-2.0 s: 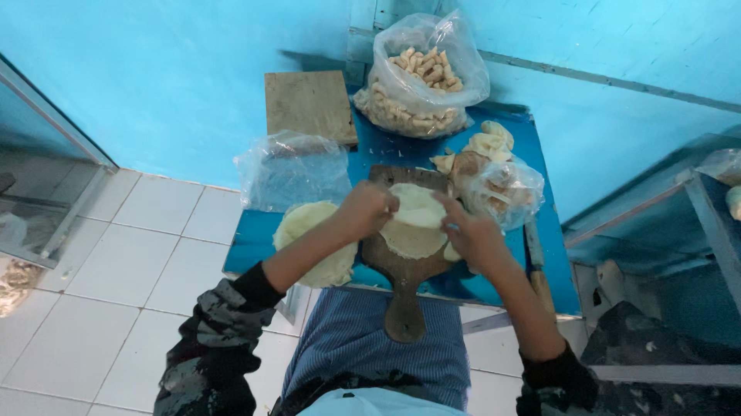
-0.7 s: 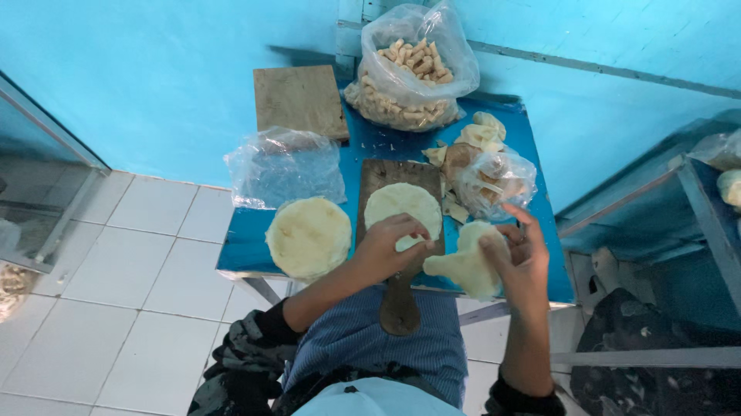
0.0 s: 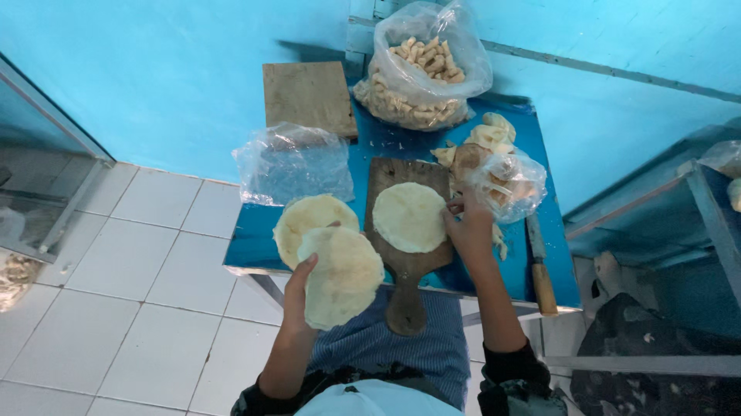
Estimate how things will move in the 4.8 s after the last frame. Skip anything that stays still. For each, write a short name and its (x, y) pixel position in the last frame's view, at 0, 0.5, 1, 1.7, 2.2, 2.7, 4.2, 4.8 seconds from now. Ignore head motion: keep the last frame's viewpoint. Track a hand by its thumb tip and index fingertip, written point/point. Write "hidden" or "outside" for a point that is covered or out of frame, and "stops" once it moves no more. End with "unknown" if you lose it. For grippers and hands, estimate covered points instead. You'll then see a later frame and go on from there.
thin round pastry wrapper: (340, 275) (327, 274) (326, 273) (324, 274) (337, 273) (391, 248) (413, 268) (406, 283)
left hand: (314, 256)/(335, 229) (300, 257)/(318, 224) (300, 257)/(318, 226) (299, 257)/(315, 224) (302, 254)/(328, 224) (366, 234)/(387, 206) (384, 258)/(394, 257) (400, 295)/(398, 287)
right hand: (446, 211)/(456, 191) (446, 207)/(457, 180) (446, 206)/(455, 175) (451, 199)/(452, 170) (428, 217)/(430, 187) (393, 295)/(415, 261) (436, 276)/(456, 255) (404, 304)/(438, 258)

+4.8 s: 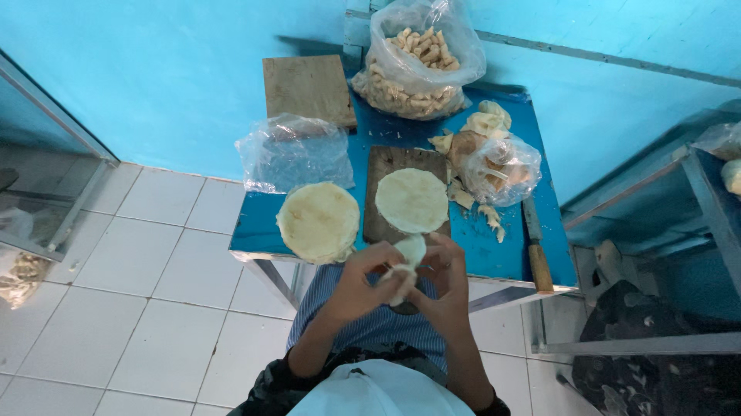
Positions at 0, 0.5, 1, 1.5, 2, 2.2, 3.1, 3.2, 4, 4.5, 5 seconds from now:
thin round pastry wrapper: (405, 263) (405, 272) (397, 265) (416, 288) (425, 307) (416, 297) (333, 213) (326, 213) (325, 220) (324, 218) (333, 239)
thin round pastry wrapper: hidden hidden hidden hidden hidden (442, 280) (476, 276) (502, 260) (423, 218) (414, 186) (413, 199)
left hand: (400, 275)/(398, 267) (409, 289)/(405, 277) (402, 256)/(398, 245) (402, 282)/(431, 265) (422, 294)/(429, 277) (405, 277)/(404, 264) (294, 193)/(295, 185) (313, 179)/(312, 175) (410, 201)/(407, 197) (390, 202)/(391, 200) (372, 212)/(375, 197)
right hand: (404, 283)/(436, 238) (412, 285)/(438, 246) (401, 302)/(400, 291) (437, 274)/(470, 254) (446, 283)/(477, 266) (471, 280)/(500, 268) (517, 247)/(541, 239) (511, 238)/(532, 227) (461, 198)/(469, 169) (437, 213)/(438, 196) (460, 230)/(446, 211)

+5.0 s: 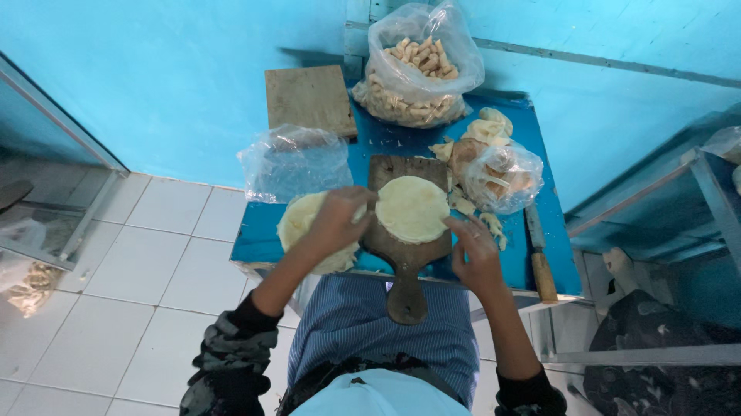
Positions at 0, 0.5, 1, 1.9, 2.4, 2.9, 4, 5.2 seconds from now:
thin round pastry wrapper: (333, 248) (339, 236) (400, 226) (409, 208) stops
thin round pastry wrapper: (312, 233) (312, 233) (312, 233) (312, 233) (312, 233) (313, 223) (312, 221) (314, 217)
left hand: (372, 221)/(376, 206) (347, 210)/(344, 205) (396, 186)/(393, 186) (366, 210)/(365, 194) (340, 257)/(338, 248) (332, 244)/(331, 238) (334, 236)/(324, 229) (312, 198)/(308, 195)
right hand: (461, 238)/(446, 220) (415, 228)/(411, 211) (426, 224)/(431, 180) (423, 229)/(419, 195) (379, 256)/(369, 242) (363, 269)/(339, 246) (369, 259)/(341, 237) (362, 276)/(338, 262)

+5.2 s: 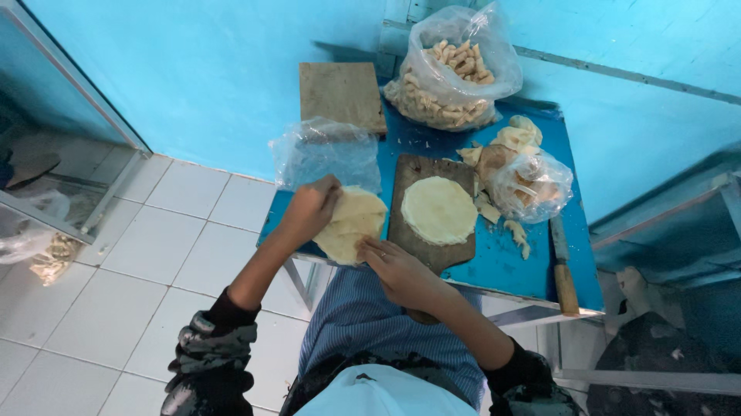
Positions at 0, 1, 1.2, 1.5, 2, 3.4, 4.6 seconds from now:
thin round pastry wrapper: (351, 209) (342, 182) (326, 159) (281, 130) (453, 235) (434, 287) (418, 291)
left hand: (339, 191)/(336, 188) (331, 164)/(319, 163) (310, 139)/(306, 143) (284, 110)/(285, 115) (425, 244)/(435, 233) (425, 275)/(425, 263) (406, 280)/(410, 275)
right hand: (383, 272)/(361, 256) (382, 261)/(358, 229) (381, 260)/(358, 229) (375, 254)/(356, 230) (441, 262)/(500, 215) (444, 276)/(476, 249) (438, 283)/(454, 250)

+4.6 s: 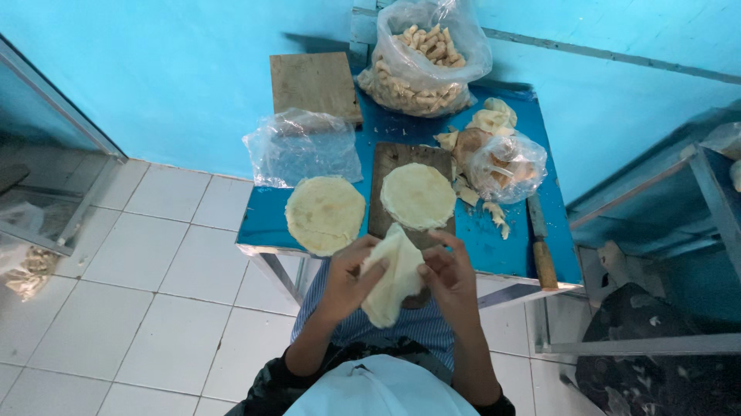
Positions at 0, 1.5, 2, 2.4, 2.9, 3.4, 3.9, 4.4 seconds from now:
thin round pastry wrapper: (393, 274) (393, 275) (376, 261) (351, 238) (350, 295) (333, 211) (331, 203) (357, 221)
thin round pastry wrapper: hidden hidden (429, 253) (428, 243) (424, 307) (429, 157) (416, 191) (417, 195)
left hand: (388, 266)/(391, 261) (392, 268)/(389, 260) (358, 246)/(356, 249) (304, 232)/(311, 236) (408, 293)/(421, 264) (405, 179)/(406, 174) (385, 206)/(386, 205) (393, 210)/(391, 190)
right hand: (420, 268)/(434, 234) (402, 279)/(427, 233) (433, 258)/(460, 228) (457, 251)/(484, 229) (444, 292)/(437, 248) (449, 185)/(450, 165) (444, 216)/(440, 200) (454, 225)/(444, 203)

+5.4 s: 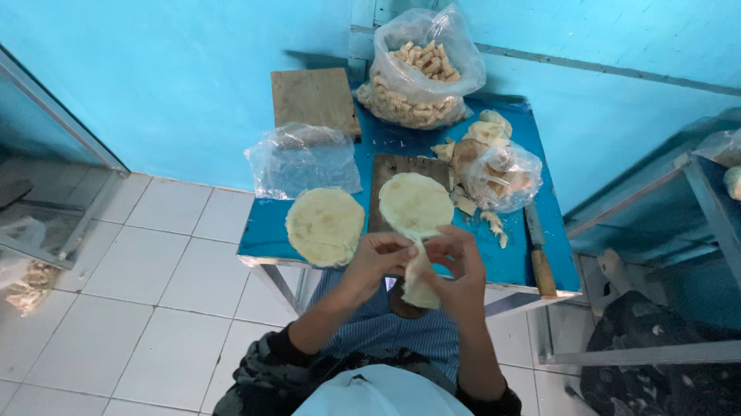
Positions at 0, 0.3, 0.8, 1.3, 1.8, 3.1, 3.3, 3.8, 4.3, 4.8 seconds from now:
thin round pastry wrapper: (420, 274) (429, 267) (428, 274) (426, 269) (399, 271) (347, 322) (336, 303) (359, 291) (382, 281) (405, 270)
thin round pastry wrapper: hidden hidden hidden hidden (432, 258) (414, 332) (430, 285) (416, 184) (415, 204) (416, 203)
left hand: (411, 252)/(413, 250) (426, 259)/(428, 256) (426, 264)/(426, 262) (413, 256)/(418, 256) (395, 259)/(395, 249) (402, 320)/(407, 303) (397, 278)/(396, 273) (396, 197)/(391, 194) (392, 223)/(389, 214) (401, 244)/(414, 225)
right hand: (422, 258)/(446, 228) (440, 264)/(463, 239) (436, 277)/(466, 244) (447, 265)/(468, 243) (457, 262)/(468, 241) (433, 310)/(434, 262) (439, 278)/(443, 233) (442, 203)/(447, 178) (445, 230)/(438, 208) (418, 263)/(439, 220)

